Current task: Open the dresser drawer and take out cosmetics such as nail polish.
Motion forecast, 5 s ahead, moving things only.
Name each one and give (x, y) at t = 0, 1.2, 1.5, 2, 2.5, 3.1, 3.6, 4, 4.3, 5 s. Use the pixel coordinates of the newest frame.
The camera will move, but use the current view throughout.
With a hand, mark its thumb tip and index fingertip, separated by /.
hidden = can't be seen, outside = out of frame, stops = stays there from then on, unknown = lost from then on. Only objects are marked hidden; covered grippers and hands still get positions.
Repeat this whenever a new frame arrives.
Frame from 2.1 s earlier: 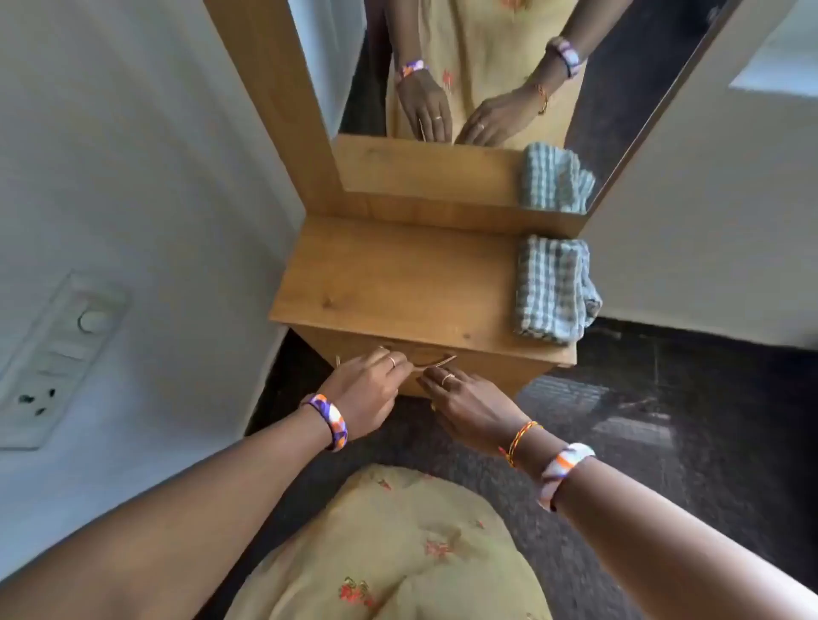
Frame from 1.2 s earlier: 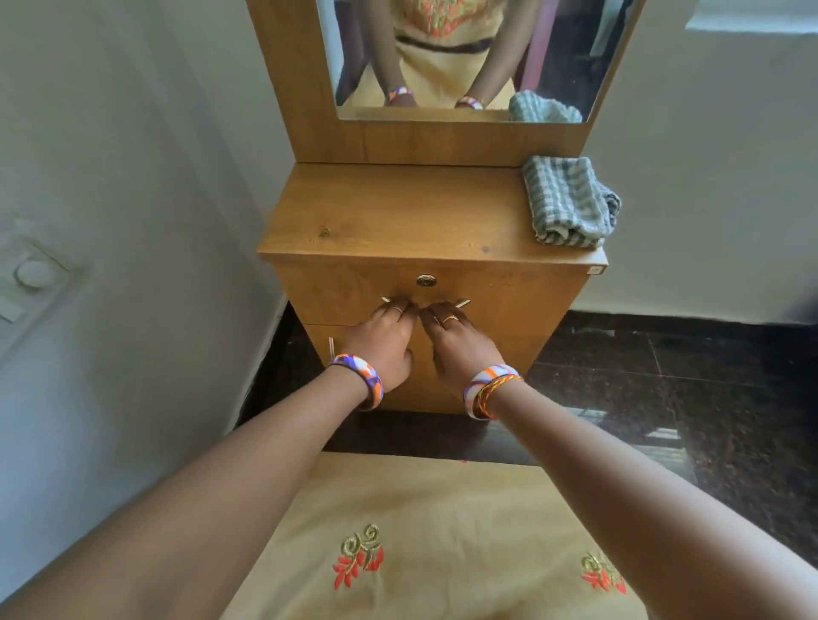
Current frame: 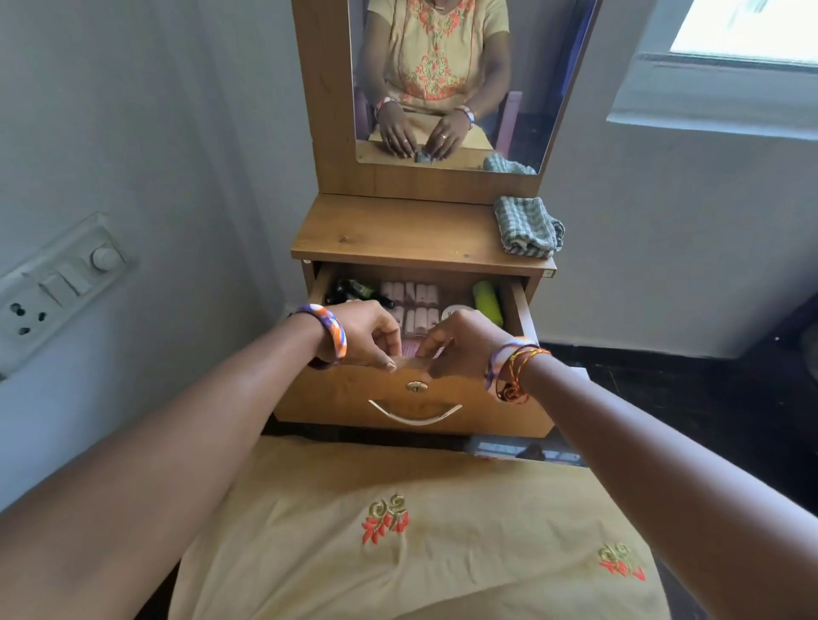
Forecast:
wooden drawer: (419, 358) (425, 408) stops
yellow nail polish bottle: hidden hidden hidden hidden hidden (351, 260) (332, 208) (337, 208) (335, 207) (334, 185)
green nail polish bottle: hidden hidden (361, 317) (365, 308) (387, 295) (393, 247) (377, 204) (365, 210) (365, 210) (356, 185)
left hand: (399, 366)/(398, 359) (390, 347)/(386, 356) (350, 319)/(335, 304) (334, 306)/(334, 307) (350, 284)/(346, 293) (347, 235)/(351, 236) (329, 188)/(341, 190) (341, 202)/(328, 171) (340, 211)/(327, 202) (334, 192)/(320, 182)
right hand: (427, 369)/(415, 355) (420, 372)/(412, 377) (371, 336)/(380, 317) (373, 302)/(383, 302) (392, 279)/(393, 288) (405, 227)/(399, 243) (363, 215)/(366, 190) (359, 218)/(363, 184) (365, 222)/(367, 204) (356, 196)/(366, 189)

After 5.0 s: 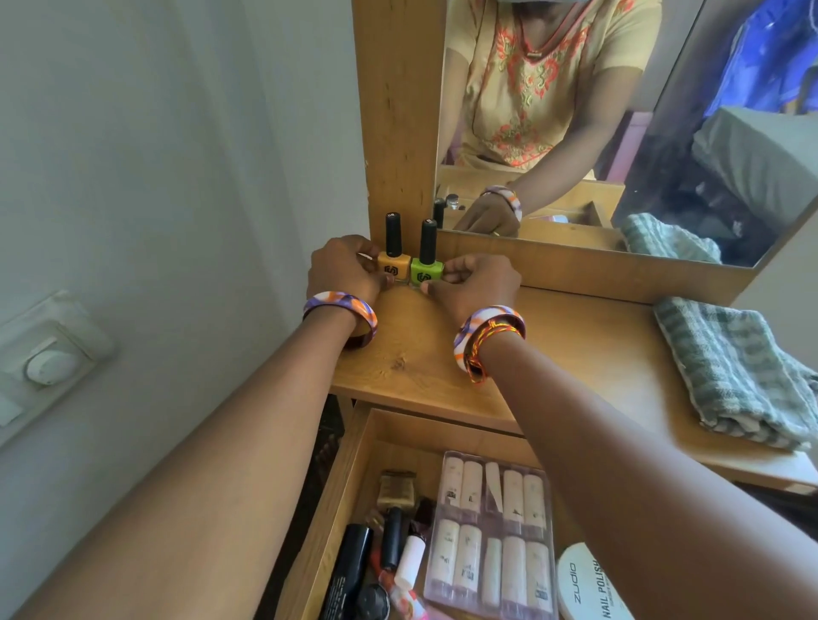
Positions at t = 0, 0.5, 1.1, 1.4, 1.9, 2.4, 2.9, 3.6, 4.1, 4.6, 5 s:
gold nail polish bottle with black cap: (396, 504) (396, 504) (396, 504) (396, 504) hidden hidden hidden (388, 296) (396, 279) (398, 267) (398, 264)
dark nail polish with white cap: (415, 545) (415, 545) (415, 545) (415, 545) (415, 545) (415, 526) (482, 471) (466, 311) (433, 282) (431, 273) (430, 270)
left hand: (394, 267)/(375, 249) (390, 257)/(375, 249) (441, 310)/(445, 298) (437, 441)/(439, 441) (383, 507)/(410, 483) (385, 491)/(407, 480) (388, 486)/(418, 476) (394, 297)/(410, 280) (399, 278)/(385, 237) (400, 267)/(375, 247) (407, 264)/(383, 251)
right hand: (426, 277)/(441, 264) (429, 268)/(445, 263) (435, 328)/(440, 320) (437, 484)/(439, 463) (431, 546)/(392, 517) (424, 529)/(405, 498) (484, 458)/(473, 457) (452, 316)/(465, 289) (425, 288)/(439, 268) (428, 291)/(443, 274) (429, 284)/(436, 250)

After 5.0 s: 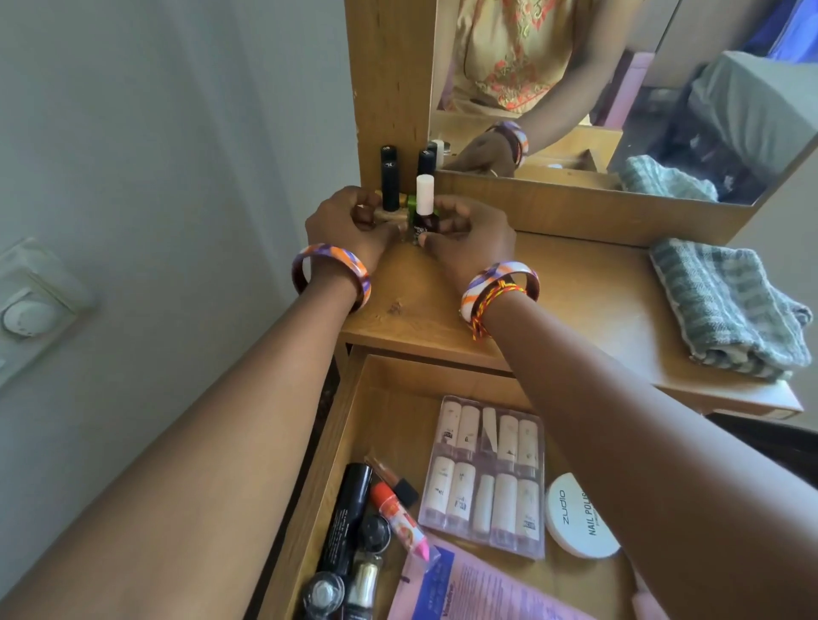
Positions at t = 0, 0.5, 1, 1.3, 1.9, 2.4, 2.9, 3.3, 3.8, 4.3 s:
black bottle with white label: (373, 533) (373, 533) (373, 533) (373, 533) (373, 533) (373, 533) (378, 513) (383, 494) (363, 298) (380, 235)
orange-capped lip balm tube: (400, 519) (400, 519) (400, 519) (400, 519) (400, 519) (400, 519) (402, 526) (412, 470) (451, 357) (467, 226)
left hand: (400, 208)/(375, 195) (399, 202)/(374, 194) (394, 202)/(370, 193) (392, 205)/(367, 205) (383, 262)/(373, 245) (433, 521)/(404, 477) (383, 534)/(387, 509) (392, 484)/(394, 460) (351, 244)/(363, 268) (382, 221)/(374, 201)
right hand: (423, 229)/(430, 193) (424, 213)/(428, 200) (427, 230)/(438, 214) (425, 225)/(433, 215) (437, 270)/(434, 265) (438, 495)/(429, 480) (393, 555)/(430, 534) (416, 485)/(445, 521) (465, 402)/(453, 410) (432, 258)/(438, 260)

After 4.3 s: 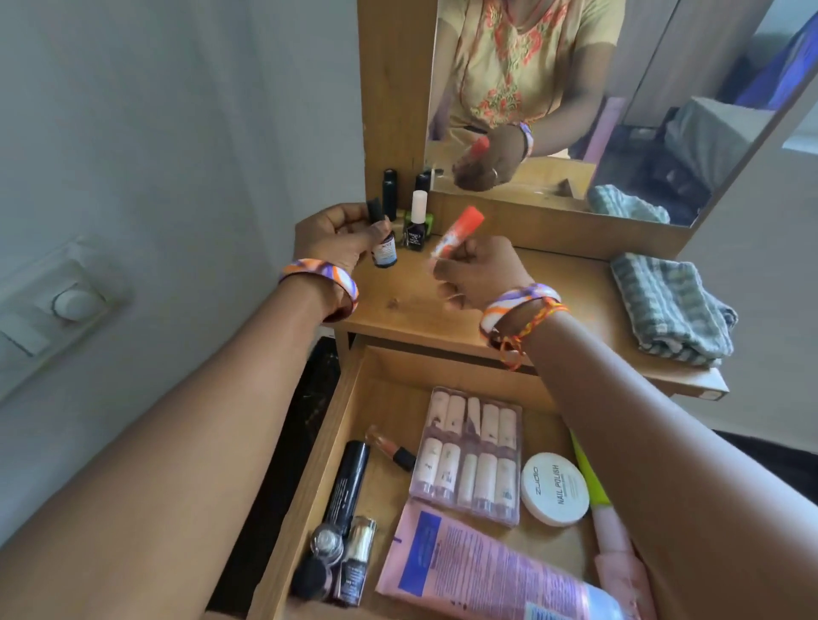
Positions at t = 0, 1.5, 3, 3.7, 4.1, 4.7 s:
orange-capped lip balm tube: (455, 235) (408, 224) stops
clear polish bottle with silver cap: (327, 543) (327, 543) (354, 487) (379, 285) (376, 261) (367, 249)
long black cosmetic tube: (345, 486) (344, 496) (460, 402) (458, 290) (418, 257) (409, 258)
left hand: (385, 229)/(378, 214) (344, 445)/(347, 453) (377, 482)/(352, 458) (385, 270)/(385, 239) (379, 232)/(358, 195) (373, 234)/(348, 198)
right hand: (425, 261)/(431, 263) (350, 500)/(326, 463) (458, 385)/(437, 406) (445, 301)/(459, 286) (402, 261)/(417, 244) (396, 279)/(413, 247)

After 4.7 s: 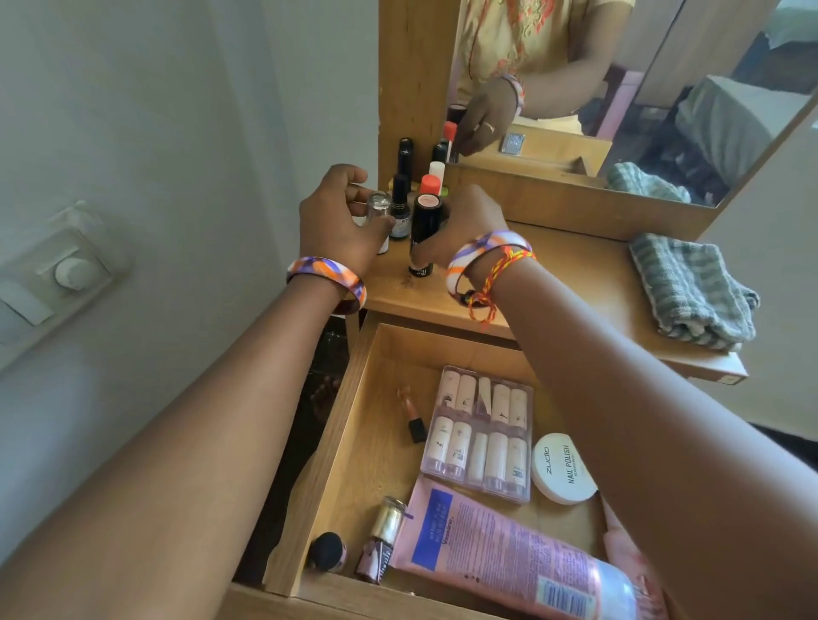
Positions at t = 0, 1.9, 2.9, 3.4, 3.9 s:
long black cosmetic tube: (423, 234) (415, 214) stops
pinkish polish with wide black cap: (327, 552) hidden (369, 246) stops
metallic gold and pink cosmetic bottle: (381, 539) hidden (417, 262) (404, 260) (404, 260)
left hand: (389, 207)/(362, 167) (373, 529)/(371, 485) (381, 224)/(371, 208) (374, 234)/(355, 197) (376, 337)/(389, 314)
right hand: (411, 254)/(429, 221) (432, 533)/(414, 485) (409, 267)/(418, 250) (411, 288)/(431, 277) (410, 402)/(412, 396)

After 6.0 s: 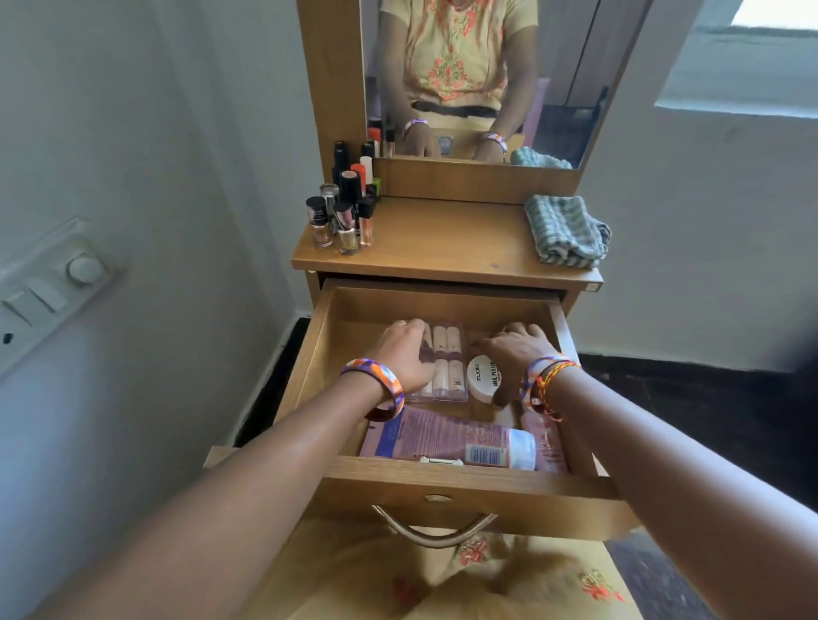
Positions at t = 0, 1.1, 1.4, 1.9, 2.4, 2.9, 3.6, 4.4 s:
round white nail polish remover jar: (486, 377) (492, 216) (502, 200) (514, 203) stops
lime green bottle: (510, 334) (510, 334) (510, 334) (510, 334) (506, 349) (496, 344) (512, 203) (547, 190)
left hand: (431, 359)/(425, 322) (472, 225)/(478, 215) (483, 215)/(490, 204) (475, 271)/(498, 255) (460, 354)/(480, 339) (466, 341)/(465, 304) (516, 240)/(498, 215) (515, 277)/(516, 259)
right hand: (493, 404)/(476, 348) (506, 224)/(501, 217) (515, 207)/(508, 203) (493, 293)/(483, 270) (513, 331)/(514, 322) (480, 347)/(501, 349) (540, 209)/(542, 198) (527, 361)/(515, 349)

